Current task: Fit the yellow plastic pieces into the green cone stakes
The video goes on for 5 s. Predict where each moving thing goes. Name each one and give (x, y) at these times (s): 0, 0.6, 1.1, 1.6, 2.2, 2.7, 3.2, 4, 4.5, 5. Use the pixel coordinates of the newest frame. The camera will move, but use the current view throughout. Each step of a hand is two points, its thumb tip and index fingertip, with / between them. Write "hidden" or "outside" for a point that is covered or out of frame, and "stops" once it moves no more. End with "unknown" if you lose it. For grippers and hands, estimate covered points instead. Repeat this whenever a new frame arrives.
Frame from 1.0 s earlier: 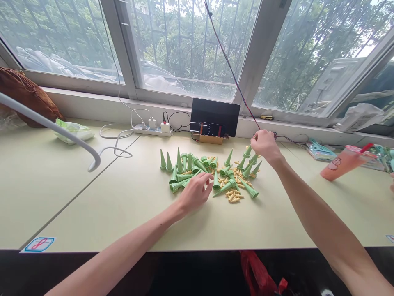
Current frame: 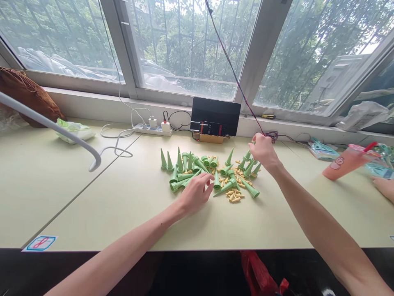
left hand: (212, 183)/(216, 184) (213, 182)/(210, 189) (215, 185)/(210, 194) (214, 185)/(213, 191) (213, 191)/(214, 195) (215, 181)/(215, 185) (215, 182)/(216, 187) (217, 184)/(218, 187) (218, 185)/(217, 185) (219, 187)/(217, 184)
right hand: (250, 144)/(249, 143) (224, 168)/(229, 176) unknown

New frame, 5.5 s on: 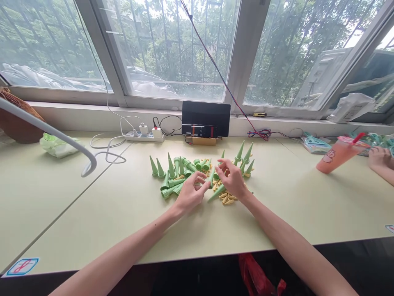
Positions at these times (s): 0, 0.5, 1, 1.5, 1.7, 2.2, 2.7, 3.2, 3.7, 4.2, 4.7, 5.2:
green cone stake: (211, 176) (213, 173) (209, 172) (208, 172) (208, 176) (209, 177) (205, 172) (207, 173) (207, 173) (208, 172) (204, 172) (205, 175)
green cone stake: (217, 192) (217, 192) (217, 192) (217, 192) (217, 192) (217, 192) (217, 192) (217, 192) (217, 192) (217, 192) (218, 197) (218, 200)
right hand: (217, 168)/(216, 163) (213, 171)/(216, 158) (213, 171)/(215, 158) (212, 172)/(211, 169) (209, 174)/(211, 172) (210, 175)/(212, 175) (213, 180)/(216, 183) (213, 183)/(219, 185) (213, 180)/(218, 186) (214, 178)/(218, 186) (208, 186)/(210, 189) (209, 187)/(209, 190)

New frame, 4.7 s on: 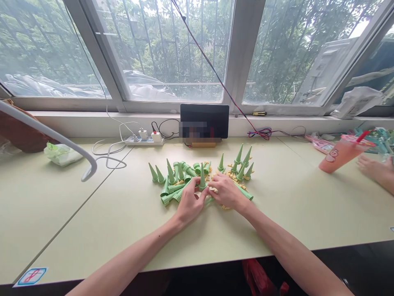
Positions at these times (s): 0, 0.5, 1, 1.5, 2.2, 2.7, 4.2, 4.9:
green cone stake: (203, 178) (204, 181) (205, 180) (200, 176) (201, 177) (201, 175) (196, 173) (200, 175)
left hand: (210, 188)/(207, 185) (209, 191)/(206, 188) (211, 191)/(208, 187) (207, 185)/(203, 182) (208, 187)/(204, 183) (208, 186)/(203, 183) (205, 182)/(200, 178) (208, 185)/(203, 181)
right hand: (209, 189)/(210, 192) (210, 190)/(210, 193) (210, 185)/(210, 190) (208, 188)/(209, 193) (211, 197)/(212, 200) (210, 193)/(211, 197) (212, 183)/(214, 189) (215, 185)/(218, 191)

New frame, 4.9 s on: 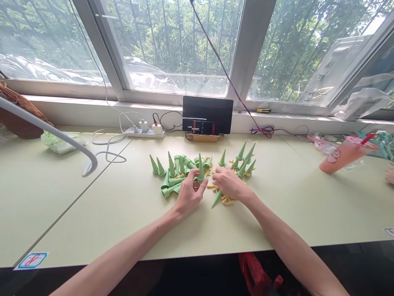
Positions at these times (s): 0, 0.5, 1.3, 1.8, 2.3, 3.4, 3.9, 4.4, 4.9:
small yellow plastic piece: hidden hidden hidden hidden (208, 183) (208, 172) (207, 172) (205, 173) (205, 174)
right hand: (215, 180)/(218, 186) (217, 173)/(217, 177) (218, 143)/(213, 143) (210, 186)/(209, 187) (209, 183)/(208, 187) (210, 172)/(209, 173) (209, 173)/(208, 175) stops

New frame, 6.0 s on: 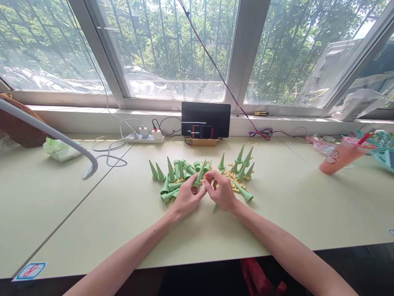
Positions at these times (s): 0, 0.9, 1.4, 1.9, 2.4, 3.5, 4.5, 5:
right hand: (205, 181)/(204, 179) (208, 176)/(205, 181) (206, 179)/(205, 186) (205, 181)/(208, 190) stops

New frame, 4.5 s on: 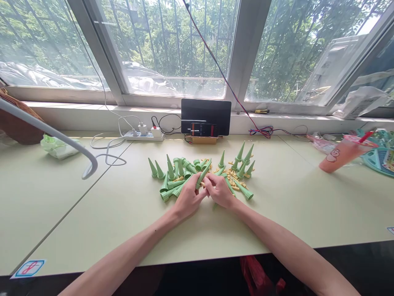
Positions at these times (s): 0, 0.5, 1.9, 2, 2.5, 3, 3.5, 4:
small yellow plastic piece: (203, 184) (203, 184) hidden hidden (207, 175) (205, 176) (203, 178) (206, 175)
left hand: (207, 187)/(206, 175) (206, 187)/(206, 175) (205, 185)/(202, 172) (206, 186)/(201, 171) (202, 179)/(202, 168) (202, 179)/(203, 171) (201, 178)/(200, 184) (196, 177)/(203, 179)

